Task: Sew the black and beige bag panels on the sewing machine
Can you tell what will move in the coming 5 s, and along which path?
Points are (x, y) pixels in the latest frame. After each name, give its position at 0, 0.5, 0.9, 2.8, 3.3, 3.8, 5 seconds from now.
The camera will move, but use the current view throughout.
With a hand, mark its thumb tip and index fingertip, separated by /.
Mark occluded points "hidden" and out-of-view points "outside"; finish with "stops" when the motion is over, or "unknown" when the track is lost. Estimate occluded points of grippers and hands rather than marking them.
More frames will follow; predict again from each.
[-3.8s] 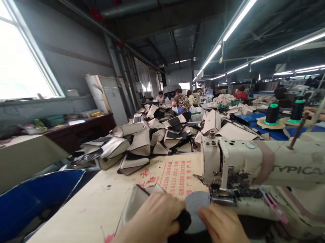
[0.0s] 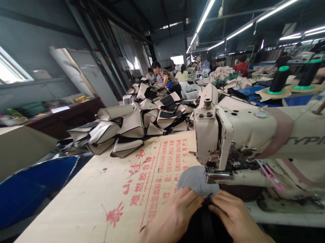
black and beige bag with buckle strap: (203, 224) (200, 221) (201, 225) (166, 181) (167, 181) (168, 172) (168, 172)
left hand: (199, 206)/(207, 206) (197, 199)/(198, 201) (199, 198)/(197, 204) (207, 189)/(198, 185) (204, 172)/(203, 176) (200, 167)/(200, 175) (198, 165)/(197, 172)
right hand: (211, 207)/(210, 211) (208, 200)/(202, 202) (207, 198)/(204, 203) (206, 177)/(201, 178) (206, 179)/(201, 178) unknown

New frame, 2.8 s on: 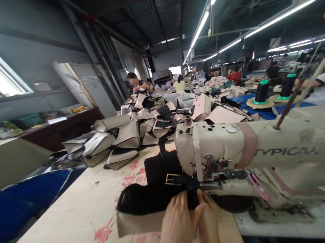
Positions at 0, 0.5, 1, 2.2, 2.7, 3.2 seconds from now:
black and beige bag with buckle strap: (157, 196) (159, 195) (161, 186) stops
left hand: (197, 204)/(188, 199) (195, 185)/(195, 190) (191, 180)/(193, 189) (190, 178)/(190, 185) (190, 180)/(191, 186) (191, 180)/(191, 189)

